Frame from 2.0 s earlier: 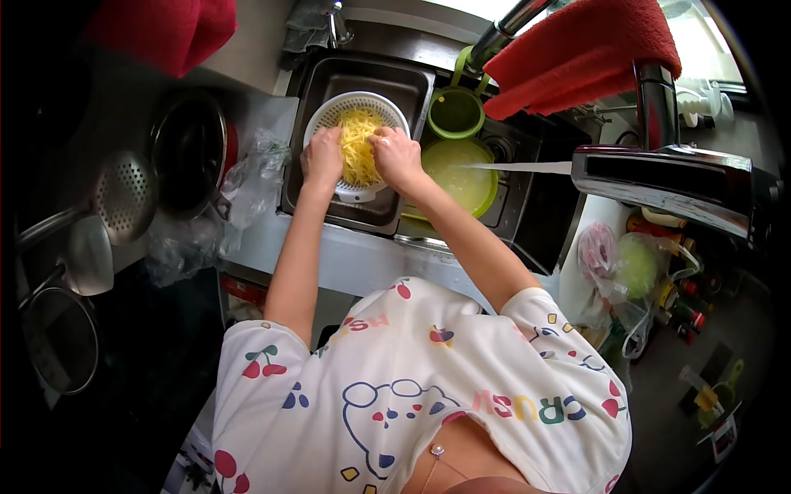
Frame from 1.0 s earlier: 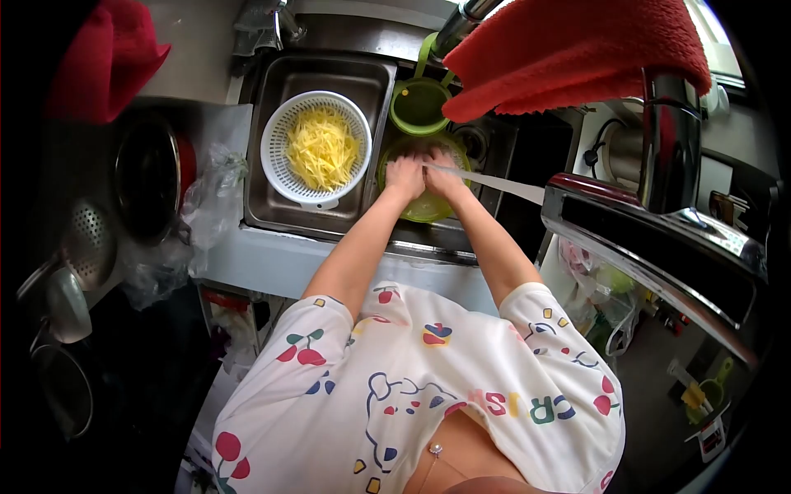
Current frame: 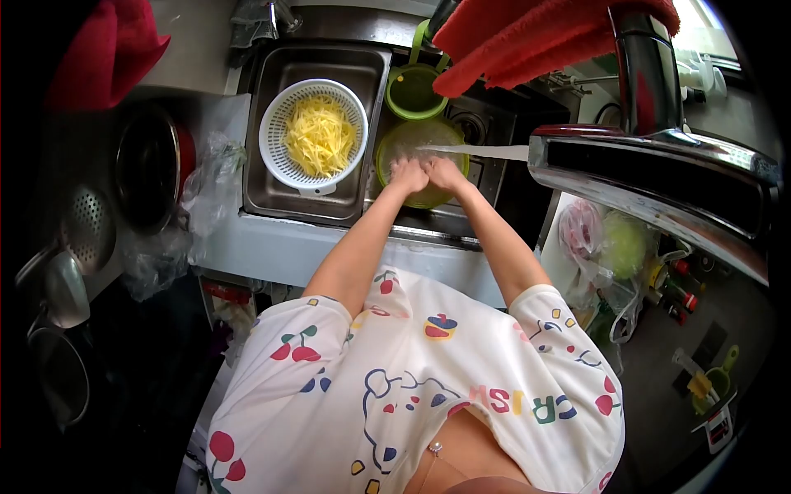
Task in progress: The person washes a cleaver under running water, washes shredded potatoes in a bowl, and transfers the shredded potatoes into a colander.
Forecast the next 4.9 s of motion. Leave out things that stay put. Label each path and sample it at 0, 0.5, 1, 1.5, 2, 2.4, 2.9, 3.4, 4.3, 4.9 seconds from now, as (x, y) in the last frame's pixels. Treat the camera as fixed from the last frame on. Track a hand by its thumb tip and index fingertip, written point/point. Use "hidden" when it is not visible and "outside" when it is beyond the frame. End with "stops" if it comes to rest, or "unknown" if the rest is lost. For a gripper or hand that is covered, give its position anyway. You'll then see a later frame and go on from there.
handful of shredded potatoes: hidden (423, 187) (422, 174) (430, 159) (398, 145) (315, 140) (318, 137) hidden hidden hidden
left hand: (424, 172)/(416, 163) (421, 162)/(426, 164) (413, 149)/(423, 148) (421, 134)/(430, 128) (380, 117)/(389, 104) (297, 116)/(305, 103) (305, 133)/(300, 123) (391, 128)/(401, 122) (401, 130)/(415, 141) (452, 148)/(450, 141)
right hand: (418, 165)/(419, 167) (426, 161)/(413, 170) (429, 152)/(412, 155) (441, 141)/(428, 133) (412, 121)/(393, 112) (326, 111)/(312, 109) (338, 161)/(325, 135) (420, 126)/(410, 124) (416, 141)/(414, 146) (512, 84)/(517, 74)

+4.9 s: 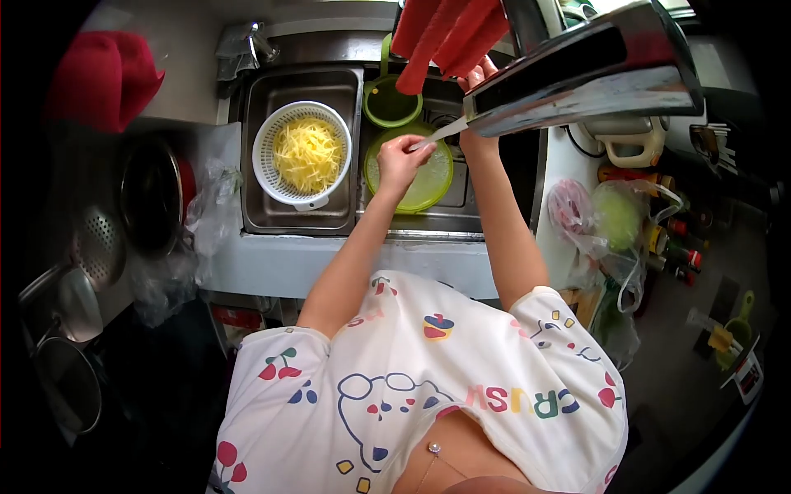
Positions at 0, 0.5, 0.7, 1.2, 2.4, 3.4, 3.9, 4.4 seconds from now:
green plastic bowl: (409, 168) (409, 168) (409, 168) (409, 168) (422, 182) (426, 184) stops
left hand: (430, 146)/(427, 141) (464, 89)/(472, 60) (463, 86)/(463, 58) (404, 144)/(403, 129) (384, 179)/(379, 163) (387, 182)/(384, 167) stops
right hand: (472, 75)/(476, 66) (486, 82)/(492, 60) (475, 83)/(480, 60) (452, 123)/(457, 111) (463, 182)/(461, 172) (469, 183)/(465, 176) (472, 182)/(469, 176) (474, 180)/(472, 174)

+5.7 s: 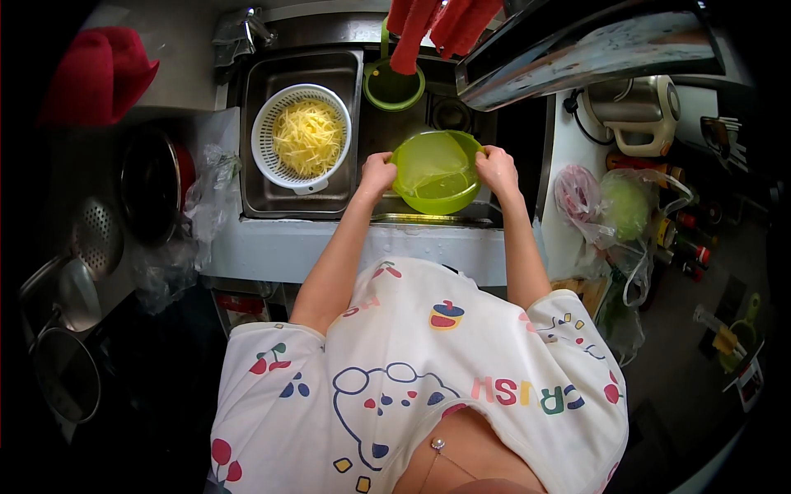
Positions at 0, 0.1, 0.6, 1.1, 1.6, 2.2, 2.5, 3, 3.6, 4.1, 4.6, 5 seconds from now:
white plastic colander: (302, 137) (302, 137) (302, 137) (302, 137) (302, 137) (302, 137) (302, 137) (302, 137) (299, 138) (355, 160) (438, 195) (433, 182)
green plastic bowl: (436, 172) (436, 173) (440, 174) (441, 176) (443, 176) (441, 172) (420, 156) (412, 155) stops
pile of shredded potatoes: (308, 137) (308, 137) (308, 137) (308, 137) (308, 137) (308, 137) (308, 137) (308, 137) (304, 138) (356, 160) (435, 185) (423, 150)
left hand: (392, 167)/(397, 158) (392, 167)/(397, 158) (393, 168)/(399, 160) (395, 170)/(403, 171) (395, 171)/(403, 175) (394, 167)/(399, 163) (390, 163)/(369, 142) (317, 148)/(316, 135) (279, 166)/(253, 159) (289, 161)/(288, 130) (390, 176)/(390, 171) (393, 168)/(386, 171)
right hand: (482, 153)/(483, 151) (482, 152)/(484, 151) (484, 140)/(486, 152) (485, 130)/(490, 152) unknown

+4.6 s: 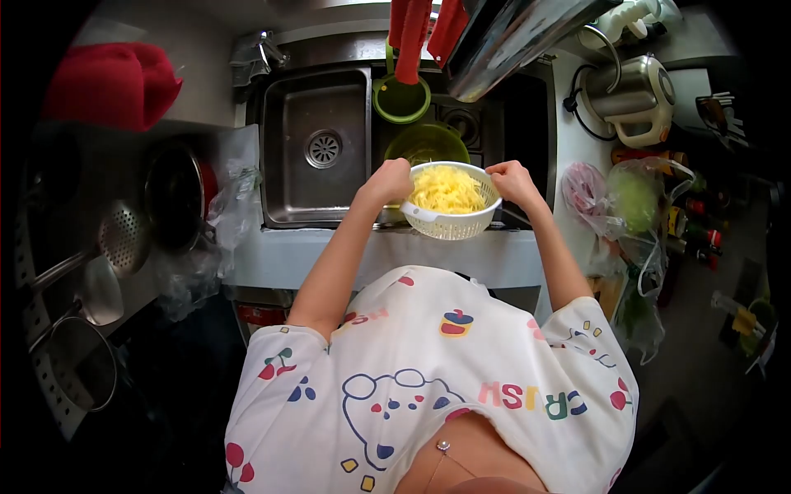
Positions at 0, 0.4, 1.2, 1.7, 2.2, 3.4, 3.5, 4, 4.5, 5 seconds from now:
white plastic colander: (450, 200) (445, 189) (443, 160) (447, 175) (449, 176) (446, 174) (441, 171) stops
pile of shredded potatoes: (446, 191) (434, 159) hidden hidden hidden hidden hidden hidden hidden hidden
left hand: (403, 184)/(403, 180) (406, 177)/(400, 180) (387, 117)/(403, 149) (398, 122)/(411, 149) (399, 124)/(412, 147) (385, 124)/(406, 147) (383, 125)/(405, 147) (377, 122)/(400, 146) (374, 128)/(398, 154) (369, 126)/(399, 147)
right hand: (495, 176)/(489, 172) (478, 159)/(486, 163) (480, 144)/(482, 158) (433, 177)/(444, 168) (428, 188)/(433, 180) (483, 178)/(475, 170) (475, 178)/(468, 169) (467, 177)/(461, 168) (492, 184)/(494, 174) (507, 162)/(509, 148)

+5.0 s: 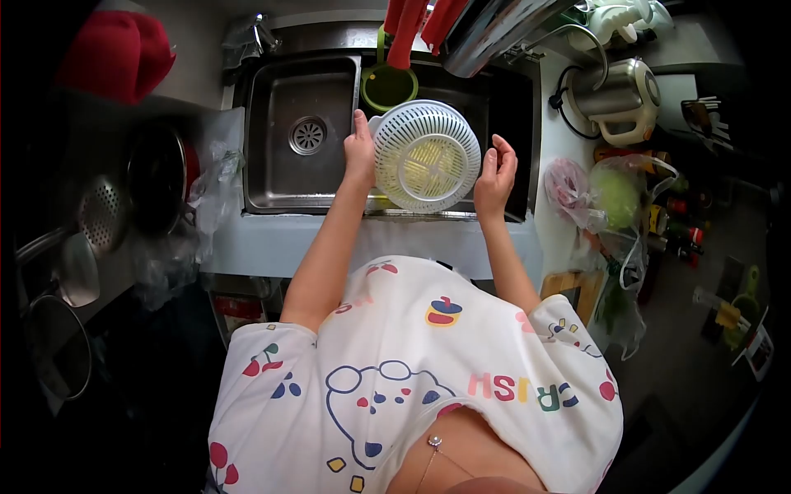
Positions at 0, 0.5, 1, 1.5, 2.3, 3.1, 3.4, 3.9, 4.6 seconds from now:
white plastic colander: (426, 156) (424, 174) (419, 172) (402, 173) (325, 136) (300, 144) stops
left hand: (356, 111)/(385, 133) (396, 166)/(390, 171) (413, 222)/(404, 219) (409, 224)/(392, 217) (289, 177)/(262, 146) (326, 142)/(316, 118) (422, 54)/(428, 39) (431, 69)/(436, 50) (391, 159)/(396, 153)
right hand: (492, 151)/(494, 138) (479, 134)/(472, 131) (410, 188)/(415, 173) (428, 151)/(436, 136) (382, 120)/(383, 115) (430, 71)/(426, 65) (457, 36)/(449, 25) (484, 45)/(469, 32) (449, 153)/(450, 148)

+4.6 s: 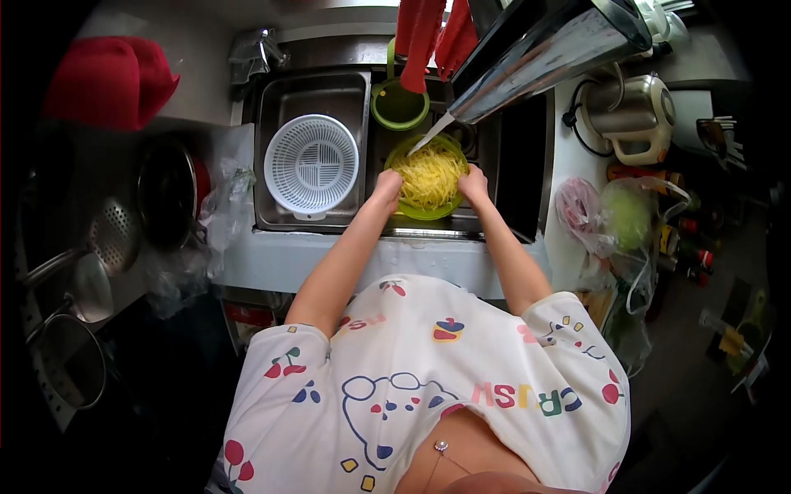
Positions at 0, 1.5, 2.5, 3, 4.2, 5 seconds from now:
pile of shredded potatoes: (429, 177) (416, 170) stops
left hand: (402, 177)/(407, 171) (409, 196)/(407, 164) (410, 153)/(406, 147) (416, 179)/(412, 164) (416, 189)/(409, 160) (413, 190)/(406, 158)
right hand: (460, 171)/(462, 165) (429, 192)/(416, 166) (424, 155)/(423, 152) (419, 178)/(415, 160) (418, 185)/(413, 158) (414, 184)/(412, 157)

